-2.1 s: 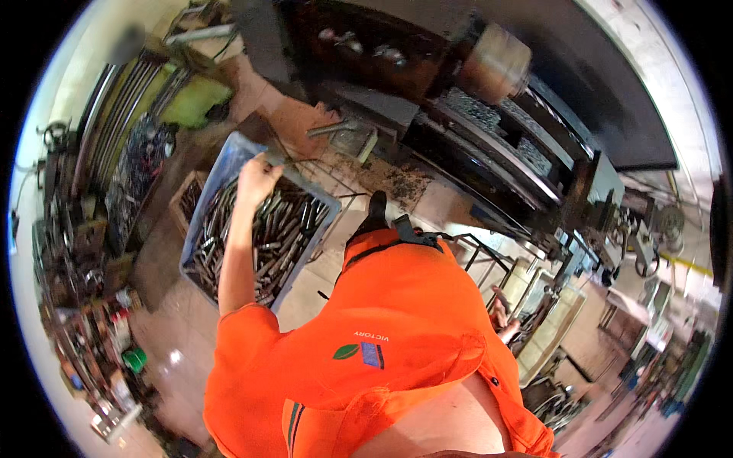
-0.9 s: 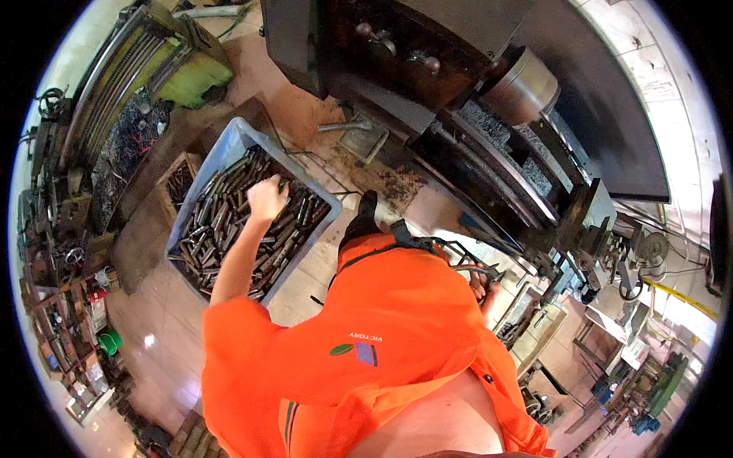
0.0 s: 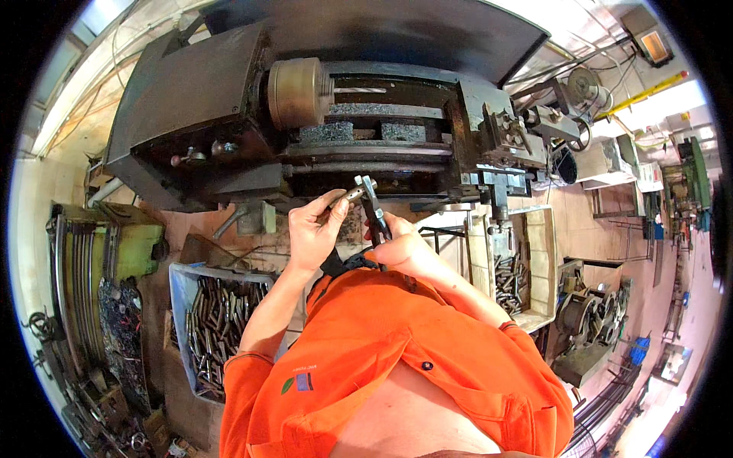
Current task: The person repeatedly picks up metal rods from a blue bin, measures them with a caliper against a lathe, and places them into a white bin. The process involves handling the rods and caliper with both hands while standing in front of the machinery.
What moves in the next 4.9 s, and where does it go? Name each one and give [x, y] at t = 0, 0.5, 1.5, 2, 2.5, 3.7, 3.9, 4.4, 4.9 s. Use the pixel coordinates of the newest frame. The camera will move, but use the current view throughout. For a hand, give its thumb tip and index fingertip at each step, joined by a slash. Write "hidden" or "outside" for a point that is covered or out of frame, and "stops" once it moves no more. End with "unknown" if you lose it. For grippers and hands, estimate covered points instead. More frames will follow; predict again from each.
red-handled pliers: [373, 210] [380, 205] [417, 147] [407, 126] [393, 125] [382, 127] [368, 121] [371, 120] [387, 120]
short metal rod: [346, 198] [358, 186] [412, 114] [393, 96] [381, 97] [369, 98] [355, 95] [355, 94] [373, 93]
left hand: [345, 202]/[343, 192] [350, 192]/[351, 183] [416, 217]/[417, 190] [419, 188]/[421, 169] [402, 192]/[400, 182] [398, 193]/[389, 183] [386, 188]/[382, 178] [391, 185]/[387, 178] [396, 187]/[394, 177]
right hand: [375, 250]/[374, 235] [379, 242]/[383, 226] [402, 162]/[404, 145] [395, 143]/[399, 133] [375, 143]/[381, 138] [370, 141]/[377, 137] [358, 139]/[365, 137] [364, 136]/[369, 137] [373, 135]/[376, 133]

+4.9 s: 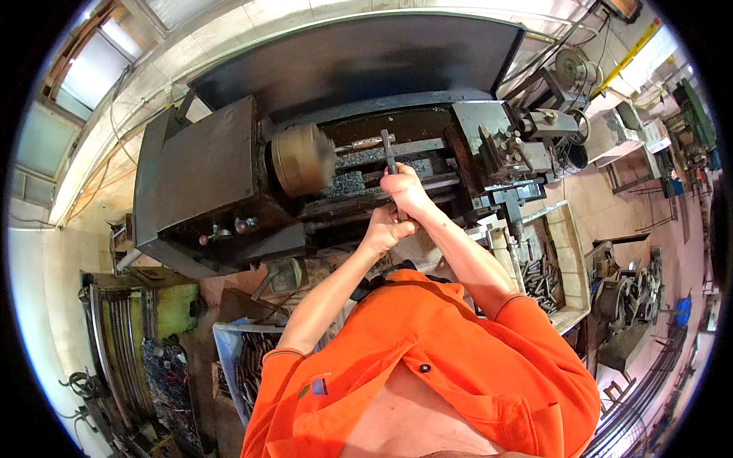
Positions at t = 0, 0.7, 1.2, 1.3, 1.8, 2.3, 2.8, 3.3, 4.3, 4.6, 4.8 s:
red-handled pliers: [391, 165] [425, 173] [496, 250] [503, 255] [534, 310] [452, 270] [440, 274] [399, 261] [407, 246] [412, 246] [416, 244]
short metal rod: [372, 142] [418, 140] hidden hidden hidden hidden hidden hidden hidden hidden hidden
short metal rod: hidden hidden hidden hidden hidden hidden hidden [330, 271] [385, 232] [390, 232] [392, 231]
left hand: [412, 228]/[408, 218] [434, 234]/[429, 215] [454, 282]/[455, 236] [458, 288]/[462, 240] [349, 291]/[341, 277] [275, 344]/[269, 342] [276, 351]/[273, 350] [315, 285]/[323, 280] [370, 235]/[376, 235] [375, 234]/[382, 233] [374, 232]/[383, 229]
right hand: [381, 182]/[383, 180] [417, 184]/[416, 179] [478, 254]/[484, 230] [489, 259]/[491, 242] [547, 296]/[533, 287] [470, 252]/[447, 260] [457, 259]/[439, 264] [418, 285]/[396, 275] [409, 275]/[414, 266] [413, 276]/[415, 267] [415, 272]/[415, 263]

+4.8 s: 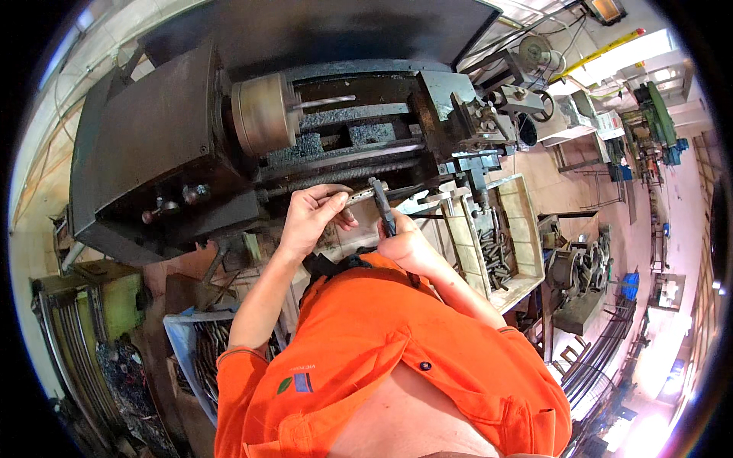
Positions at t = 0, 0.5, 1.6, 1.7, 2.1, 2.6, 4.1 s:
red-handled pliers: [385, 210] [393, 160] [367, 131] [352, 132] [339, 132] [356, 131] hidden
short metal rod: [362, 195] [384, 126] [348, 104] [334, 105] [318, 108] [335, 107] [321, 104]
left hand: [344, 196]/[351, 193] [394, 236]/[395, 204] [391, 197]/[384, 187] [384, 199]/[379, 188] [374, 201]/[370, 192] [381, 200]/[374, 190] [373, 193]/[364, 187]
right hand: [385, 240]/[384, 230] [381, 174]/[383, 169] [356, 155]/[358, 142] [348, 156]/[350, 143] [340, 156]/[344, 146] [347, 156]/[349, 147] [335, 150]/[338, 145]

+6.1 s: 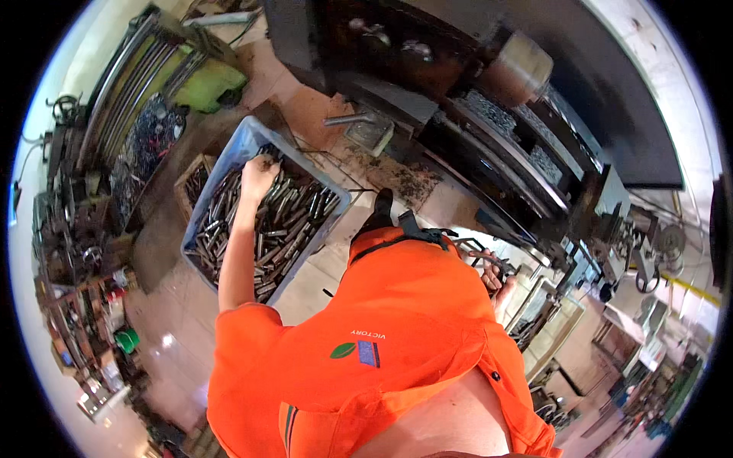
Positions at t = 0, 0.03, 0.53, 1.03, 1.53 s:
red-handled pliers: [486, 259] [486, 257] [490, 252] [501, 234] [488, 219]
short metal rod: hidden hidden hidden [310, 175] [482, 188]
left hand: [276, 165]/[274, 163] [279, 170]/[276, 167] [286, 204]/[286, 202] [301, 178]/[300, 179] [466, 191]/[468, 180]
right hand: [512, 274]/[496, 257] [514, 270]/[496, 254] [512, 257]/[495, 246] [508, 243]/[497, 231] [478, 251]/[472, 237]

